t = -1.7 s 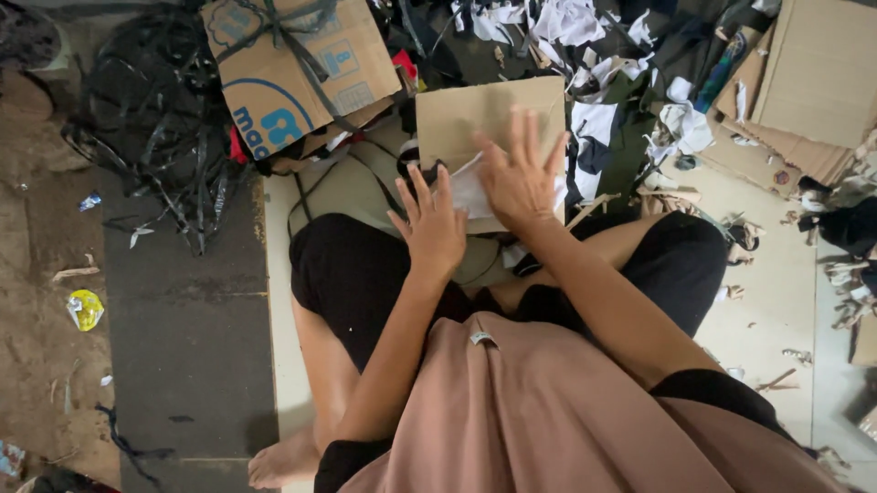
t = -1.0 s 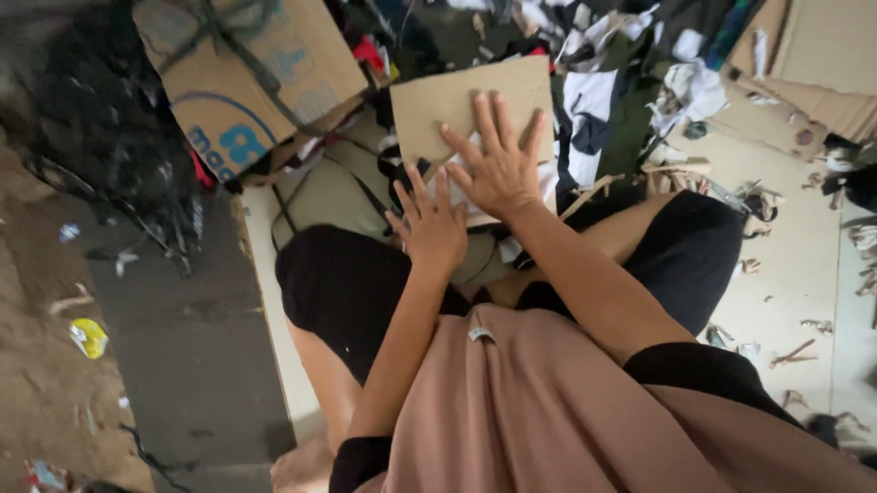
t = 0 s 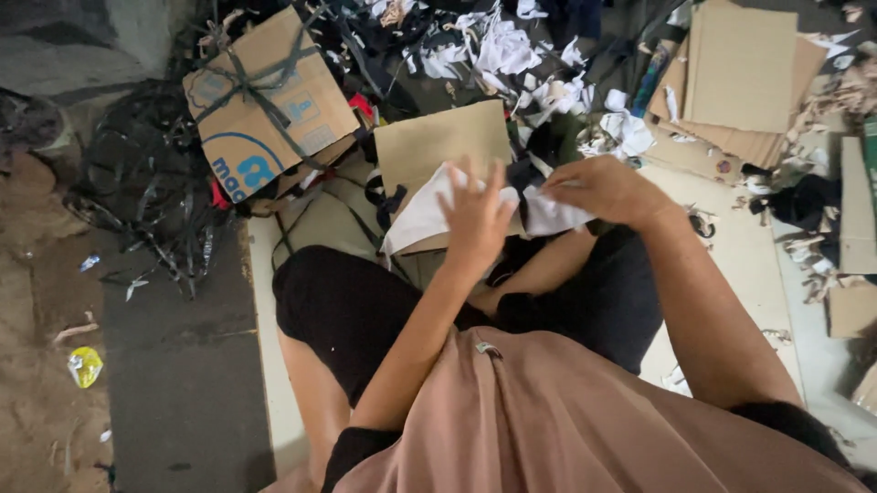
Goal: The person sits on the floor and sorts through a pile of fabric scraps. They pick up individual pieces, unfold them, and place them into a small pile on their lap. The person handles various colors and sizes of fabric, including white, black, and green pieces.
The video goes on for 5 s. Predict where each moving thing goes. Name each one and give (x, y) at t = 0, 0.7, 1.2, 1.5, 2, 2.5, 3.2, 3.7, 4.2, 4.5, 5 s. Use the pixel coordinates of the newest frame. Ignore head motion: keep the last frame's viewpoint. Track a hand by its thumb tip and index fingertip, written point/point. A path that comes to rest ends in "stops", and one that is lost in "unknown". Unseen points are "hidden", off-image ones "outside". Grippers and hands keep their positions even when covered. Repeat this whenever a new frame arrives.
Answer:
white rectangular fabric strip: (552, 212) (550, 222) (505, 185) (490, 170) (476, 131) (490, 133) stops
dark green fabric piece: (559, 144) (559, 144) (559, 144) (559, 144) (559, 144) (559, 144) (572, 178) (572, 192) (525, 167) (462, 54) (446, 169)
left hand: (510, 205)/(496, 165) (535, 230)/(534, 202) (493, 211)/(491, 195) (481, 209)/(469, 176) (515, 228)/(487, 196) (507, 229)/(486, 191) (554, 201)/(553, 180) (507, 160)/(501, 146) (488, 173)/(478, 165) (421, 68)/(429, 71) (424, 209)/(413, 199)
right hand: (548, 191)/(543, 180) (535, 204)/(533, 196) (505, 162)/(491, 143) (481, 127)/(473, 124) (462, 170)/(468, 130) (537, 154)/(548, 127) (580, 158)/(579, 152) (602, 162)/(593, 177) (504, 164)/(516, 146) (482, 41)/outside (476, 215)/(481, 181)

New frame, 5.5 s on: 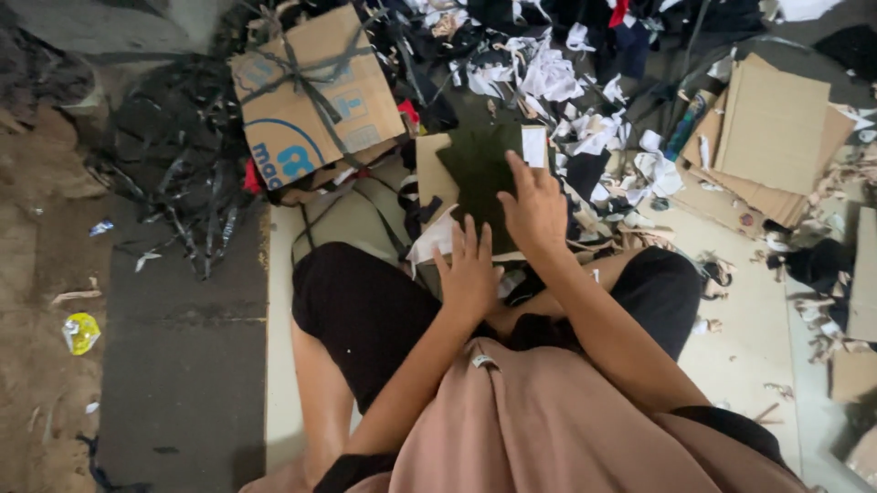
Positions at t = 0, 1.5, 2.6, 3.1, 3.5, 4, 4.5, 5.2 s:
black fabric piece: (585, 173) (585, 173) (575, 180) (555, 247) (521, 231) (435, 174) (422, 164) (439, 168)
left hand: (498, 267)/(485, 224) (521, 260)/(504, 222) (565, 254)/(563, 217) (559, 257)/(551, 249) (519, 245)/(512, 242) (445, 212)/(426, 194) (454, 218)/(425, 183) (469, 229)/(445, 197)
right hand: (502, 198)/(512, 154) (470, 186)/(472, 157) (589, 189)/(596, 191) (558, 265)/(568, 265) (540, 210)/(537, 224) (454, 149)/(457, 142) (438, 180)/(432, 141) (475, 165)/(471, 133)

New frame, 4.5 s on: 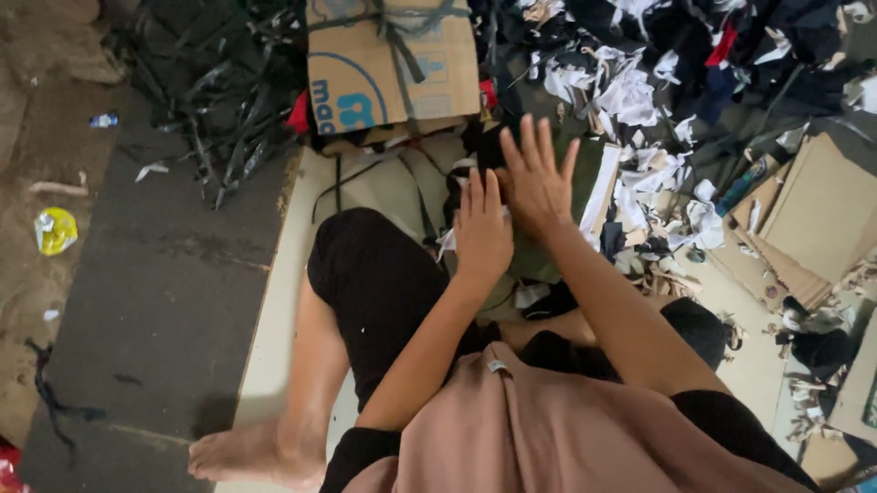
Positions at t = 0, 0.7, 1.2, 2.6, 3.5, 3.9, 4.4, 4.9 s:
black fabric piece: (489, 151) (509, 150) stops
narrow white fabric scrap with loop: (633, 208) (633, 208) (617, 199) hidden (548, 195) (524, 148) (506, 188) (503, 186)
left hand: (506, 216)/(490, 172) (518, 231)/(502, 191) (575, 272)/(575, 227) (530, 204)/(531, 171) (427, 210)/(443, 190) (417, 210)/(427, 189) (505, 251)/(483, 217) (505, 264)/(485, 222)
right hand: (501, 171)/(507, 130) (546, 167)/(552, 133) (613, 223)/(630, 219) unknown

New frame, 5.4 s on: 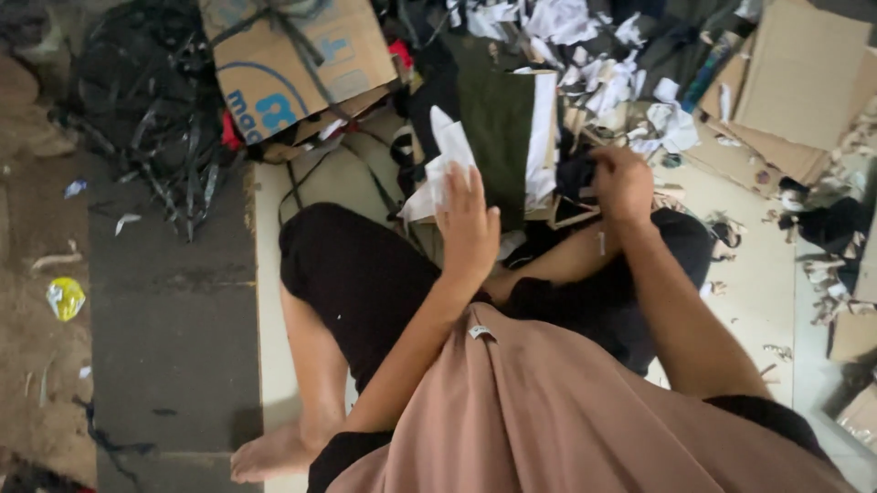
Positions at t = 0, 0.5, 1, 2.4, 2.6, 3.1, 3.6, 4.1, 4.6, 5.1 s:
small white fabric piece: hidden (611, 186) (598, 187) (433, 170) stops
dark navy fabric scrap: hidden hidden hidden hidden hidden hidden (612, 159) (627, 133) (534, 103) (422, 119)
left hand: (497, 212)/(475, 169) (527, 222)/(521, 177) (553, 209)/(544, 155) (466, 216)/(430, 190) (471, 216)/(433, 189) (521, 195)/(491, 150) (527, 203)/(517, 155) (484, 199)/(459, 155) (432, 178)/(385, 162) (402, 186)/(371, 156)
right hand: (598, 160)/(590, 154) (623, 178)/(630, 162) (635, 170)/(618, 169) (425, 186)/(408, 157) (426, 189)/(411, 158) (586, 121)/(581, 114) (617, 147)/(621, 146) (648, 127)/(648, 131) (546, 95)/(539, 99) (431, 127)/(420, 107)

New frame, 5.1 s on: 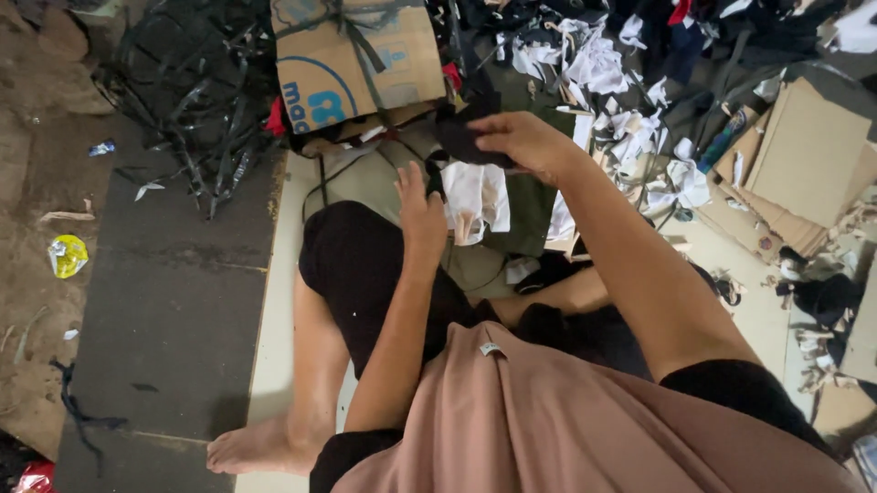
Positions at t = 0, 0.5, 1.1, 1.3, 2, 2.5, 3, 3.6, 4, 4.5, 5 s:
dark navy fabric scrap: (470, 136) (485, 158) (516, 149) stops
left hand: (435, 196)/(410, 163) (502, 190)/(486, 157) (524, 190)/(507, 154) (524, 190)/(505, 157) (527, 187)/(511, 153) (517, 189)/(503, 159) (567, 191)/(547, 161) (574, 196)/(556, 164) (631, 208)/(622, 173) (668, 224)/(680, 190) (669, 210)/(674, 181)
right hand: (479, 144)/(470, 124) (506, 181)/(507, 146) (519, 173)/(523, 138) (561, 159)/(594, 130) (593, 156)/(616, 144) (522, 180)/(525, 143) (563, 195)/(584, 159) (559, 203)/(573, 170) (608, 209)/(624, 174) (680, 213)/(691, 191) (690, 192)/(708, 166)

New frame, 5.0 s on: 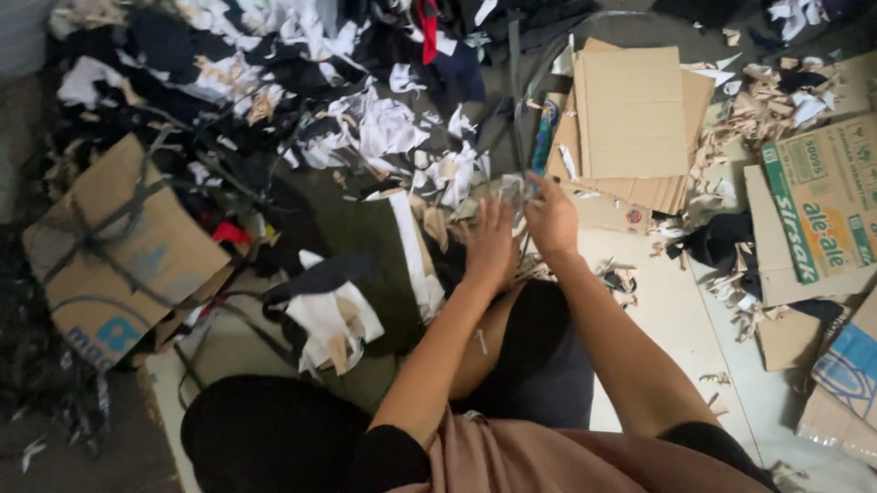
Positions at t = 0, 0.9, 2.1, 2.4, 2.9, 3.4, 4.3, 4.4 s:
crumpled white fabric scrap: (510, 196) (329, 305) (317, 263) (349, 282) stops
long black fabric strip: hidden hidden (390, 42) (390, 42) (414, 50) (441, 153) (454, 191) (451, 213)
left hand: (517, 229)/(508, 198) (297, 327)/(257, 302) (389, 256)/(362, 224) (413, 165)/(382, 136) (439, 104)/(417, 103) (461, 194)/(454, 171) (276, 371)/(309, 333) (282, 366)/(314, 326)
right hand: (529, 201)/(530, 171) (352, 295)/(320, 267) (396, 199)/(388, 163) (392, 146)/(389, 103) (424, 87)/(421, 42) (478, 222)/(478, 196) (447, 215)/(455, 209) (458, 199)/(465, 197)

